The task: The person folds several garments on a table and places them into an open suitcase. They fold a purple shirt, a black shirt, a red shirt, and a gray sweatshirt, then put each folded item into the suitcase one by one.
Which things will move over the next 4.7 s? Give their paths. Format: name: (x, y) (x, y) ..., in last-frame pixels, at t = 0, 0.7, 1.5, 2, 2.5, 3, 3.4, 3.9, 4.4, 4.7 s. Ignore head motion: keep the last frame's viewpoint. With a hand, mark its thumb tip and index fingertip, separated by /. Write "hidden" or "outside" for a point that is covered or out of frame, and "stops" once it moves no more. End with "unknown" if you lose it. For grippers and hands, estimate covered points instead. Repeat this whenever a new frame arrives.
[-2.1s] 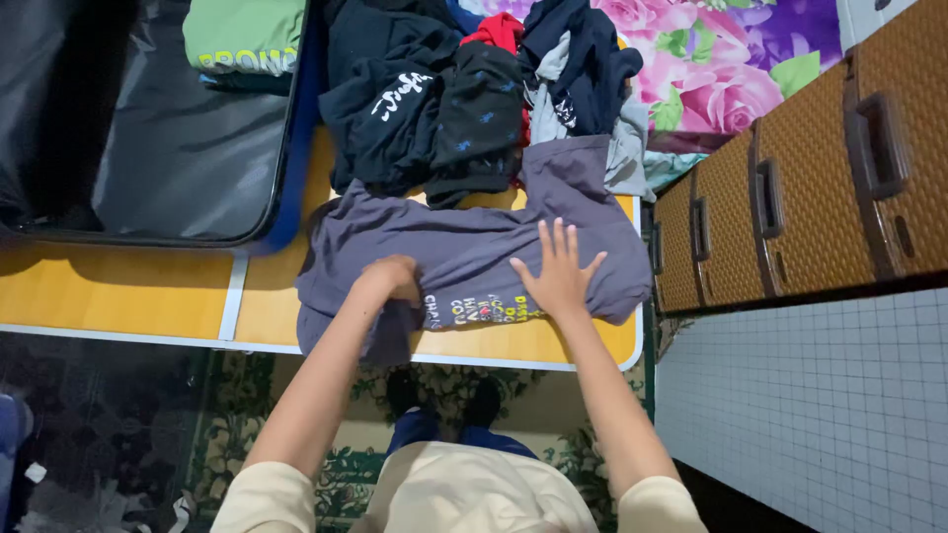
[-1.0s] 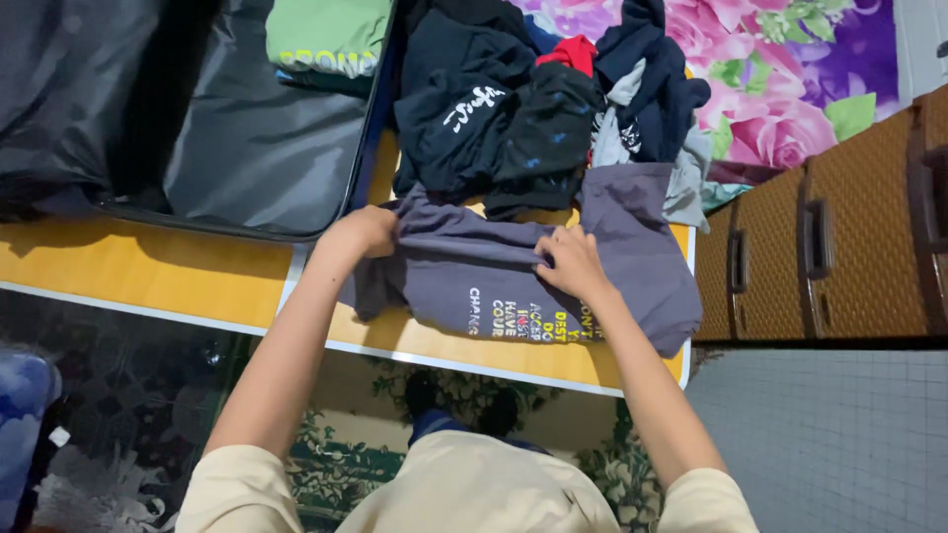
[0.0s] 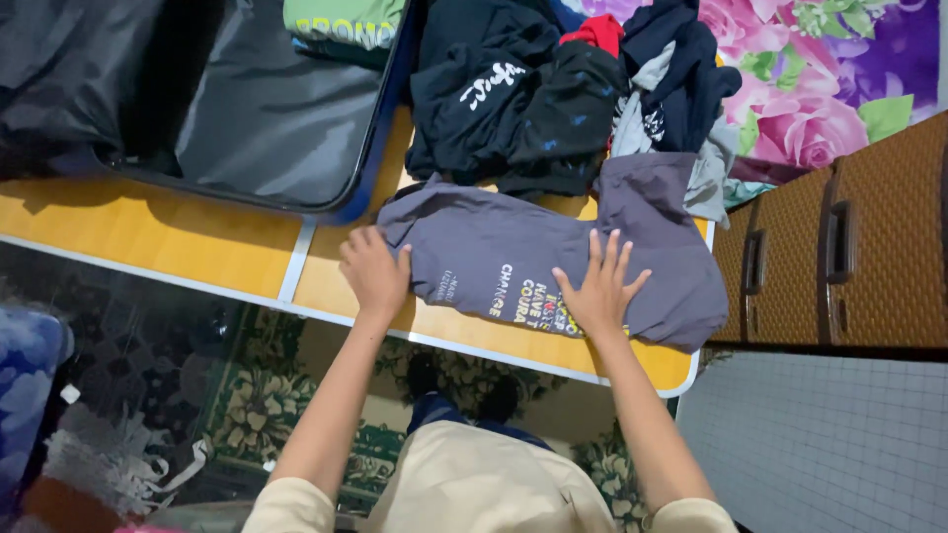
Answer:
purple printed T-shirt: (545, 266) (541, 267) (541, 268) (518, 270) (511, 268) (513, 265) (510, 274) (511, 271) (533, 279) (525, 275)
left hand: (409, 247)/(381, 234) (341, 245)/(342, 255) (443, 240)/(431, 202) (456, 256)/(428, 204) (611, 230)/(583, 207) (646, 199)/(643, 181) (620, 257)/(628, 232) (588, 270)/(594, 247) (477, 245)/(460, 220) (439, 248)/(404, 197)
right hand: (556, 272)/(597, 231) (555, 277)/(595, 229) (465, 285)/(471, 251) (605, 288)/(644, 261) (677, 239)/(701, 236) (683, 213)/(685, 196) (684, 266)/(685, 257) (642, 268)/(649, 249) (628, 283)/(655, 251) (541, 274)/(571, 242)

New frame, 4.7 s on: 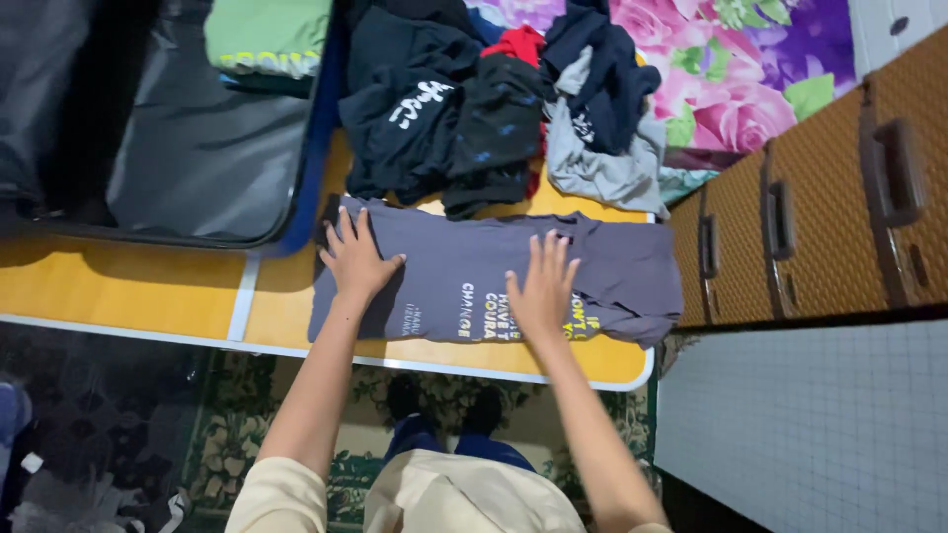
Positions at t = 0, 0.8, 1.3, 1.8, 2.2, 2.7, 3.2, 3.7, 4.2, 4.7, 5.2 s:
purple printed T-shirt: (492, 277) (481, 261) (476, 253) (481, 257) (461, 260) (433, 254) (443, 248) (466, 261) (472, 261) (455, 253) (451, 239)
left hand: (402, 259)/(359, 210) (337, 249)/(334, 213) (454, 272)/(442, 182) (408, 247)/(359, 219) (385, 247)/(376, 243) (335, 227)/(352, 235) (461, 263)/(451, 220) (494, 277)/(484, 238) (467, 259)/(461, 230) (439, 247)/(438, 246) (466, 288)/(474, 273)
right hand: (508, 275)/(534, 239) (369, 226)/(372, 209) (498, 199)/(462, 208) (487, 240)/(497, 228) (444, 245)/(466, 220) (359, 259)/(381, 227) (486, 232)/(461, 232) (509, 255)/(520, 243) (514, 259)/(522, 253) (464, 244)/(484, 230) (534, 220)/(494, 224)

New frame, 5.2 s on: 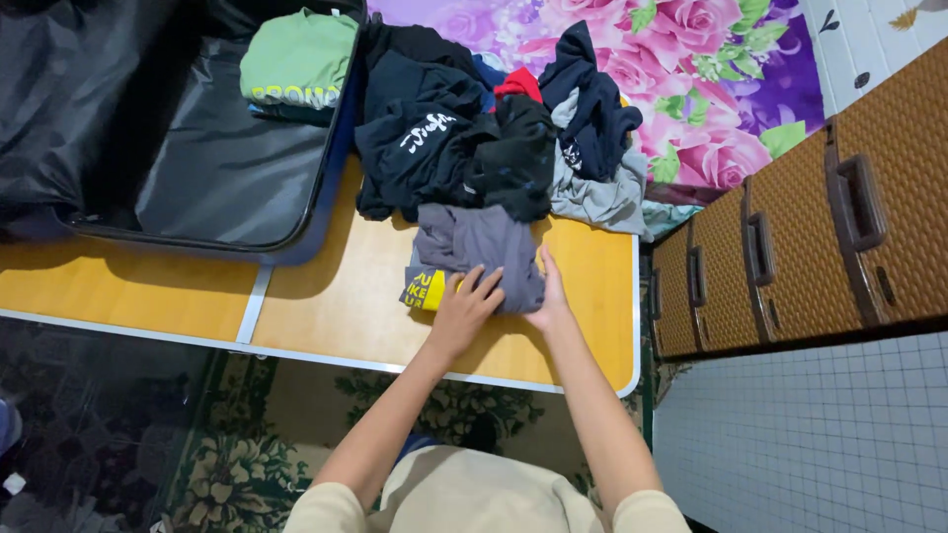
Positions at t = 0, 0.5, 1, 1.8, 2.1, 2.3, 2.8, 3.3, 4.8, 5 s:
purple printed T-shirt: (474, 261) (472, 281) (459, 290) (462, 302) (474, 296) (470, 299) (464, 298) (469, 287) (290, 175) (275, 117)
left hand: (490, 304)/(497, 290) (441, 274)/(417, 270) (389, 264)/(402, 276) (393, 267)/(402, 280) (439, 282)/(430, 269) (421, 280)/(410, 277) (420, 266)/(422, 262) (467, 288)/(457, 257) (221, 154)/(217, 153) (209, 92)/(205, 94)
right hand: (548, 245)/(512, 249) (502, 269)/(520, 271) (518, 267)/(512, 273) (526, 270)/(530, 270) (524, 276)/(526, 290) (531, 283)/(535, 289) (521, 260)/(529, 260) (478, 290)/(498, 258) (347, 159)/(350, 159) (337, 95)/(353, 96)

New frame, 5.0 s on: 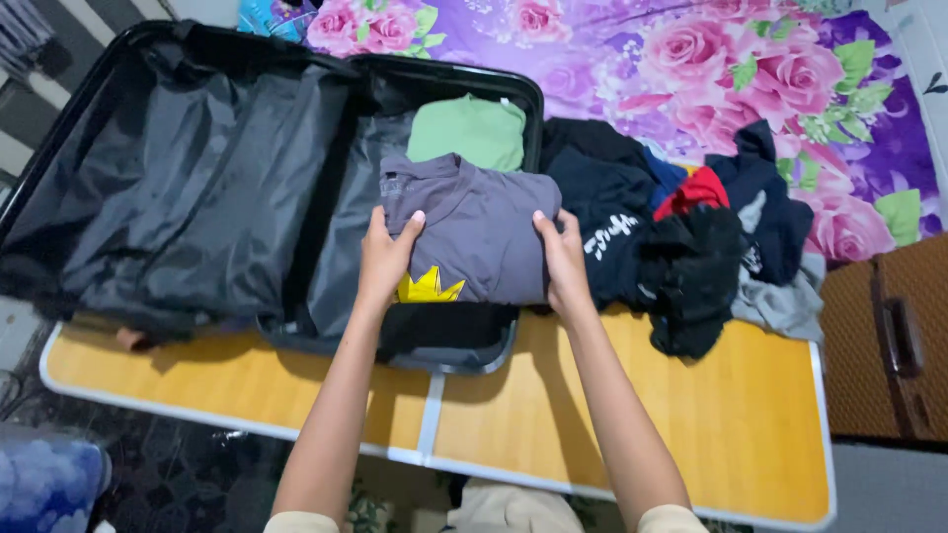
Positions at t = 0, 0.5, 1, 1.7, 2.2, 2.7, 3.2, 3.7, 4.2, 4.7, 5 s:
purple printed T-shirt: (470, 231) (465, 147) (470, 159) (468, 165) (459, 142) stops
black shorts with blue pattern: (690, 277) (690, 277) (690, 277) (690, 277) (690, 277) (690, 277) (690, 277) (689, 276) (753, 294) (630, 369) (607, 396)
left hand: (421, 214)/(404, 209) (426, 133)/(426, 128) (457, 142)/(440, 101) (459, 147)/(443, 123) (469, 187)/(457, 153) (603, 318)/(591, 291) (701, 323)/(690, 302) (696, 297)/(686, 279) (758, 394)/(763, 327) (609, 353)/(611, 340) (609, 338)/(610, 333)
right hand: (540, 213)/(542, 207) (524, 130)/(553, 109) (475, 153)/(502, 125) (491, 150)/(517, 133) (489, 194)/(517, 164) (647, 332)/(639, 314) (711, 330)/(714, 322) (685, 321)/(689, 313) (757, 317)/(763, 305) (641, 368)/(677, 332) (635, 378)/(655, 355)

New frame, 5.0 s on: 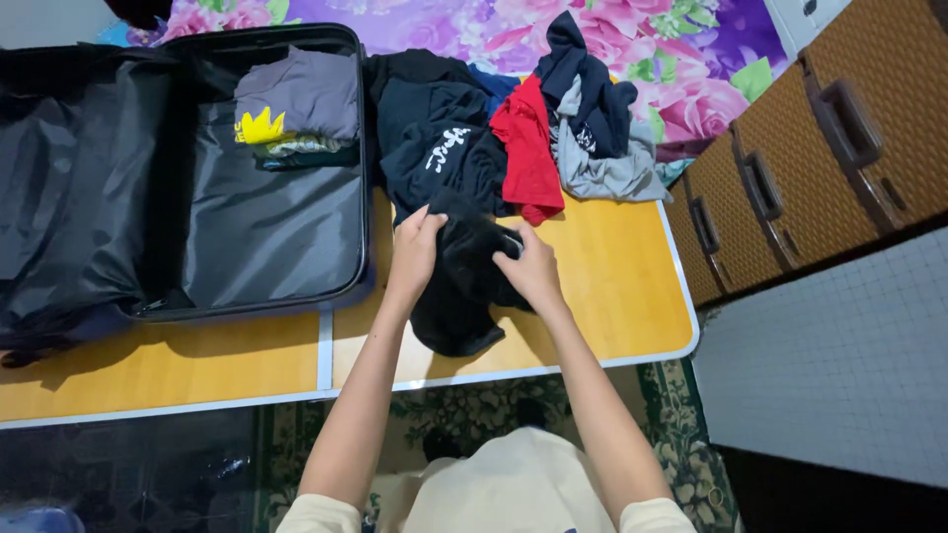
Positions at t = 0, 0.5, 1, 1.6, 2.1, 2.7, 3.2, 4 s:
black shorts with blue pattern: (467, 271) (483, 271) (489, 257) (477, 247) (489, 260) (503, 254) (487, 239) (537, 210)
left hand: (440, 214)/(448, 213) (475, 201)/(450, 188) (454, 197)/(443, 185) (452, 185)/(439, 171) (442, 166)/(440, 164) (470, 175)/(448, 153) (478, 140)/(460, 142) (534, 161)/(528, 152)
right hand: (495, 253)/(508, 229) (554, 236)/(551, 235) (570, 204)/(562, 197) (537, 212)/(540, 191) (583, 190)/(567, 191) (562, 201)/(588, 192) (527, 142)/(533, 160) (597, 137)/(582, 116)

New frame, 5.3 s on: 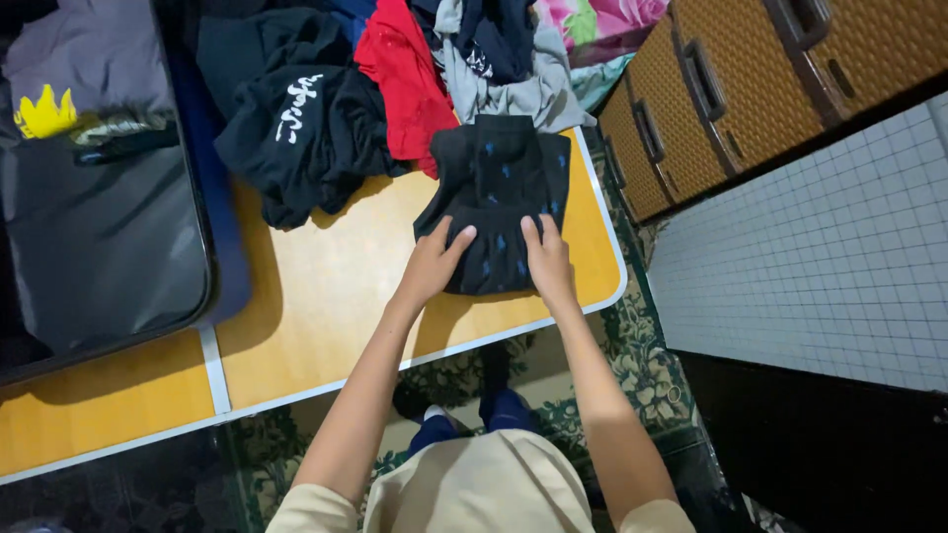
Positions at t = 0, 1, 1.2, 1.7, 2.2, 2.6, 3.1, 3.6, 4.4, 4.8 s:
black shorts with blue pattern: (493, 207) (503, 181) (498, 231) (511, 220) (509, 219) (509, 226) (455, 222) (196, 241) (158, 264) (138, 260)
left hand: (471, 232)/(454, 221) (475, 224)/(476, 214) (473, 195)/(469, 199) (453, 176)/(455, 197) (456, 204)/(452, 220) (437, 204)/(433, 218) (394, 205)/(408, 214) (83, 245)/(136, 250) (96, 264)/(125, 271) (104, 255)/(30, 210)
right hand: (525, 219)/(535, 215) (513, 274)/(518, 197) (531, 257)/(547, 219) (573, 188)/(571, 198) (567, 206)/(567, 220) (566, 208)/(592, 217) (508, 202)/(494, 198) (254, 200)/(254, 185) (176, 232)/(181, 201) (139, 245)/(150, 192)

